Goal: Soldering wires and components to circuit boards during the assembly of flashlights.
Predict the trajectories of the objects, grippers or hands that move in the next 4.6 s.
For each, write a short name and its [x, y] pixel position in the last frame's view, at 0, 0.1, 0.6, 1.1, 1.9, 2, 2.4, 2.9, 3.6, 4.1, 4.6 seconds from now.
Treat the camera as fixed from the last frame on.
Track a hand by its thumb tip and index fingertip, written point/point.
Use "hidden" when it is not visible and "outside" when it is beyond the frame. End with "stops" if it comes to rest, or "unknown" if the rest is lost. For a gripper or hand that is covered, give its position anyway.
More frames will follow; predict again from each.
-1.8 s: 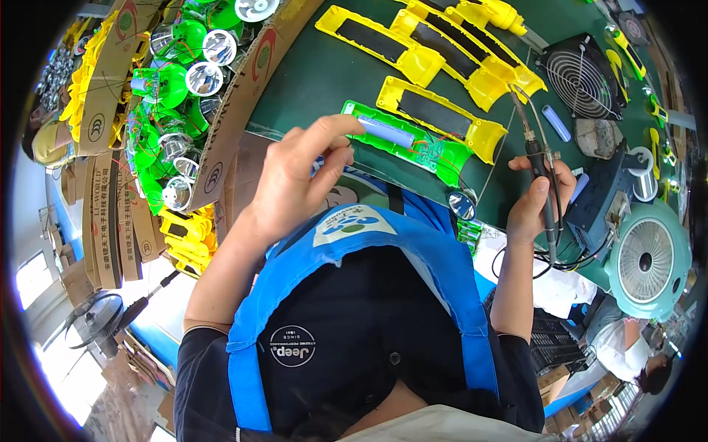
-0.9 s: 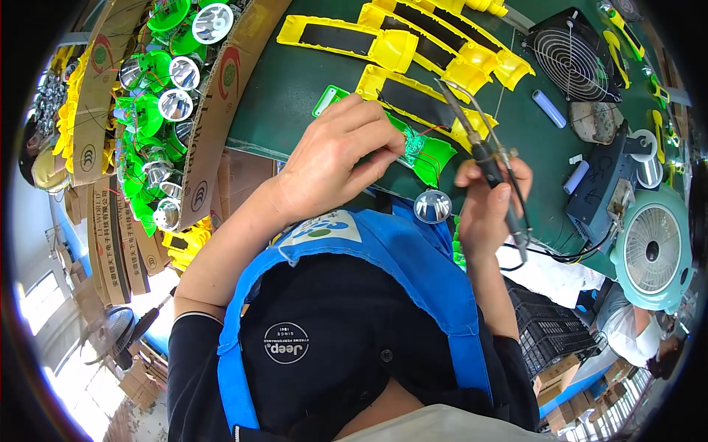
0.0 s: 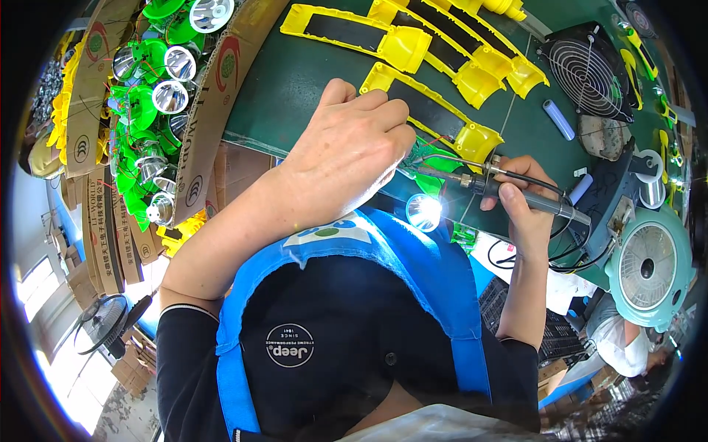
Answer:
soldering iron: [500, 189] [500, 191] [511, 191] [509, 197] [453, 70] [416, 72] [505, 173] [495, 170] [478, 102] [587, 184] [509, 204]
green flashlight body with circuit board: [416, 158] [416, 160] [415, 159] [416, 161] [385, 169] [372, 182] outside outside outside hidden hidden
yellow flashlight shell with solar panel: [431, 112] [431, 112] [431, 112] [431, 112] [391, 154] [368, 166] outside outside outside hidden hidden
yellow flashlight shell with solar panel: [353, 34] [353, 34] [353, 34] [353, 34] [346, 36] [343, 37] [430, 122] [416, 122] [432, 85] stops
green flashlight body with circuit board: hidden hidden hidden hidden hidden hidden hidden hidden outside [398, 141] [427, 138]
left hand: [385, 155]/[389, 154] [386, 155]/[389, 154] [387, 152]/[388, 150] [387, 152]/[393, 150] [335, 169]/[360, 142] [317, 182]/[334, 159] outside outside [158, 4]/outside [342, 144]/[367, 120] [422, 128]/[429, 109]
right hand: [502, 184]/[499, 175] [501, 185]/[500, 176] [526, 194]/[518, 176] [518, 196]/[514, 178] [424, 85]/[442, 56] [400, 83]/[402, 59] [479, 177]/[501, 165] [475, 175]/[490, 162] [457, 110]/[474, 93] [577, 221]/[595, 185] [523, 212]/[518, 195]

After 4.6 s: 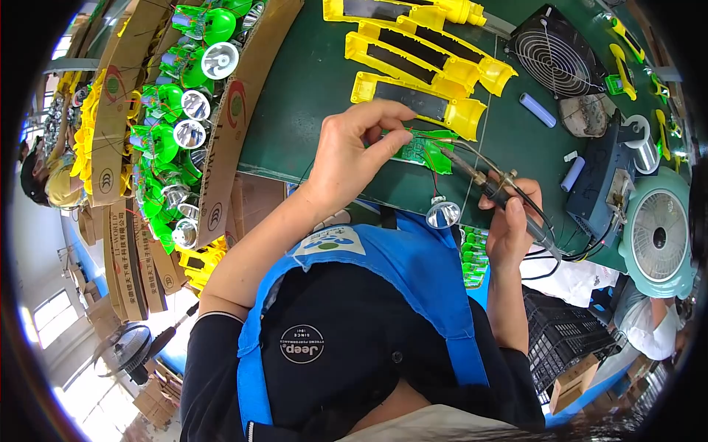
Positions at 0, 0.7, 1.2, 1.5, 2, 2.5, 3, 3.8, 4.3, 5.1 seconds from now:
soldering iron: [500, 197] [486, 198] [481, 196] [495, 193] [512, 148] [459, 123] [498, 154] [480, 151] [486, 153] [497, 151]
yellow flashlight shell with solar panel: [416, 103] [416, 103] [416, 103] [416, 103] [416, 103] [417, 99] [426, 132] [425, 135] [424, 135] [423, 129]
green flashlight body with circuit board: [412, 147] [410, 144] [410, 144] [410, 144] [391, 147] [371, 157] stops
left hand: [406, 138]/[409, 120] [392, 150]/[393, 142] unknown
right hand: [513, 200]/[508, 187] [489, 194]/[495, 187] [482, 199]/[493, 191] [502, 194]/[505, 186] [509, 177]/[533, 149] [445, 138]/[456, 116] [500, 152]/[502, 142] [475, 144]/[478, 139] [494, 147]/[493, 141] [512, 160]/[510, 145]

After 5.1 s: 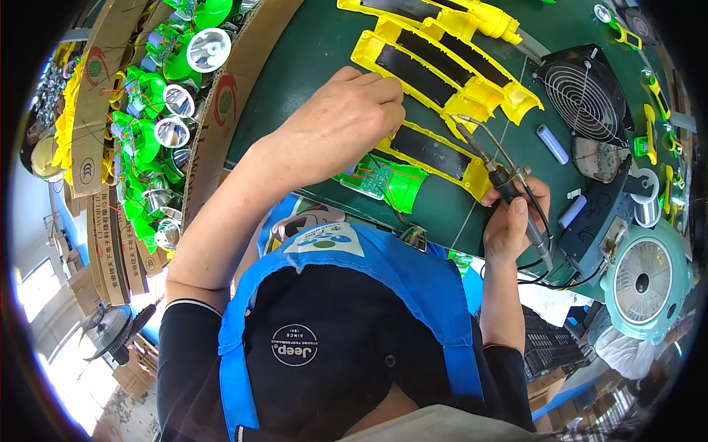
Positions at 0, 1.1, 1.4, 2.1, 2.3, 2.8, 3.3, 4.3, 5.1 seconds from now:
soldering iron: [506, 186] [532, 192] [517, 194] [514, 199] [535, 210] [491, 191] [510, 190] [485, 212] [500, 218]
yellow flashlight shell with solar panel: [434, 154] [449, 173] [449, 173] [449, 173] [449, 173] [451, 175] [414, 155] [417, 150] [417, 150]
green flashlight body with circuit board: [371, 175] [371, 175] [371, 175] [371, 175] [371, 175] [371, 175] [371, 175] [395, 193] [397, 191]
left hand: [386, 130]/[383, 125] [416, 170]/[425, 165] [420, 166]/[423, 162] [420, 164]/[418, 165] [420, 164]/[418, 164] [423, 164]/[421, 164] [296, 192]/[298, 140] [374, 192]/[380, 191] [375, 191]/[379, 190]
right hand: [520, 201]/[519, 180] [550, 199]/[538, 181] [525, 191]/[523, 180] [520, 196]/[521, 186] [545, 216]/[541, 197] [478, 218]/[500, 194] [509, 219]/[525, 189] [493, 206]/[489, 194] [514, 223]/[510, 203]

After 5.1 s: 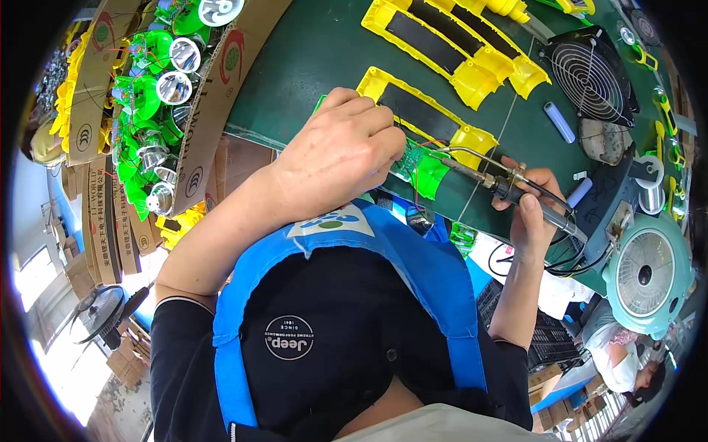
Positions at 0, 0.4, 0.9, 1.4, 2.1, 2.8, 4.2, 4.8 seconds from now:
soldering iron: [509, 191] [542, 136] [522, 127] [489, 125] [491, 118] [569, 188] [485, 199] [533, 170]
yellow flashlight shell with solar panel: [427, 114] [435, 124] [350, 111] outside outside hidden hidden hidden
green flashlight body with circuit board: [405, 157] [388, 154] [369, 142] outside outside hidden hidden hidden
yellow flashlight shell with solar panel: [426, 45] [426, 45] [426, 45] [434, 62] [432, 87] [441, 67] stops
green flashlight body with circuit board: hidden hidden hidden hidden outside [412, 126] [389, 139] [389, 139]
left hand: [382, 155]/[386, 152] [406, 97]/[416, 79] [322, 151]/[308, 121] outside outside [373, 131]/[406, 91] [405, 131]/[406, 126] unknown
right hand: [524, 196]/[519, 178] [527, 158]/[552, 133] [496, 143]/[523, 129] [467, 141]/[491, 126] [472, 124]/[494, 106] [572, 216]/[581, 193] [486, 205]/[500, 195] [527, 195]/[548, 174]

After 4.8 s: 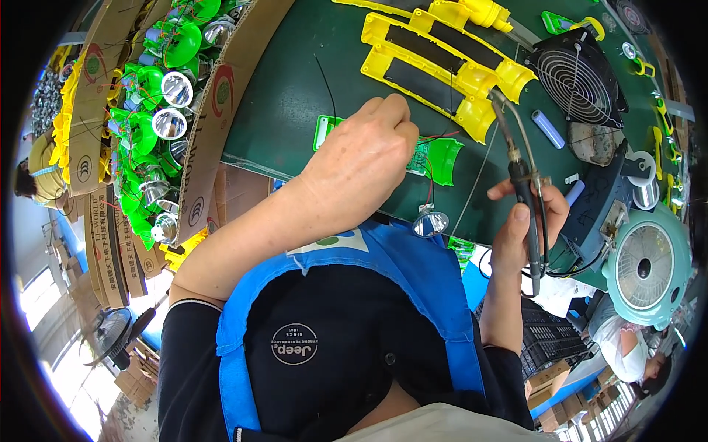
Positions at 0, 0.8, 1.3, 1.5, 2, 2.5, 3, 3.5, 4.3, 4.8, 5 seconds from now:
soldering iron: [521, 182] [501, 172] [525, 178] [516, 177] [509, 173] [508, 173] [513, 178] [523, 183] [537, 147] [533, 175] [519, 180]
yellow flashlight shell with solar panel: [426, 86] [446, 139] [460, 148] [459, 147] [458, 148] [457, 146] [459, 147] [466, 148] [463, 145] [442, 143] [442, 143]
green flashlight body with circuit board: [414, 155] [414, 155] [414, 155] [414, 155] [414, 155] [414, 155] [414, 155] [414, 155] [383, 160] [394, 160] [394, 160]
right hand: [516, 208]/[537, 185] [475, 178]/[503, 162] [520, 194]/[533, 177] [526, 173]/[519, 164] [518, 162]/[510, 158] [511, 161]/[505, 155] [524, 174]/[518, 166] [538, 196]/[532, 178] [547, 162]/[548, 141] [551, 184]/[537, 166] [534, 174]/[525, 165]

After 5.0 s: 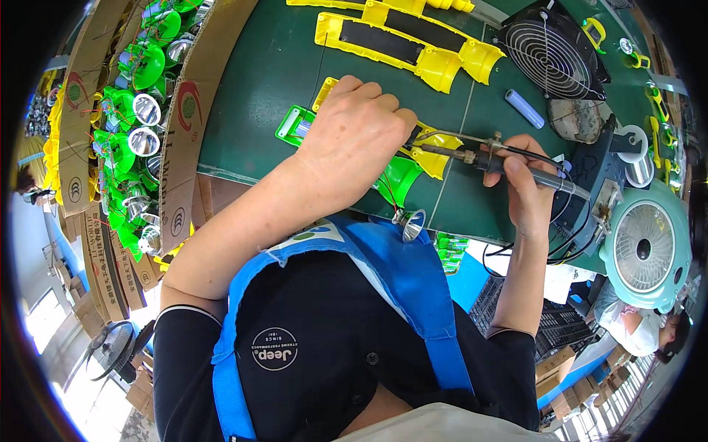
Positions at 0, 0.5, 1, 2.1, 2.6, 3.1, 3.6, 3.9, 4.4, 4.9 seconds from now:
soldering iron: [496, 164] [492, 162] [515, 174] [500, 180] [465, 188] [465, 193] [478, 191] [511, 148] [462, 86] [488, 135]
yellow flashlight shell with solar panel: [412, 136] [412, 136] [412, 136] [412, 136] [412, 136] [412, 136] [412, 136] [391, 123] [357, 163] outside
green flashlight body with circuit board: [352, 151] [352, 151] [352, 151] [352, 151] [369, 178] [370, 177] [362, 168] [358, 162] [354, 189] outside
yellow flashlight shell with solar panel: [384, 44] [384, 44] [384, 44] [384, 44] [384, 44] [384, 44] [384, 44] [384, 44] [384, 51] [419, 96]
left hand: [386, 133]/[390, 131] [386, 134]/[388, 133] [384, 132]/[388, 129] [343, 150]/[366, 141] [354, 168]/[354, 167] [356, 168]/[354, 165] unknown
right hand: [511, 156]/[502, 148] [494, 157]/[493, 150] [526, 189]/[524, 166] [516, 200]/[510, 169] [470, 182]/[466, 170] [463, 191]/[465, 175] [493, 191]/[488, 171] [517, 167]/[524, 138] [448, 101]/[466, 81] [469, 128]/[492, 114]

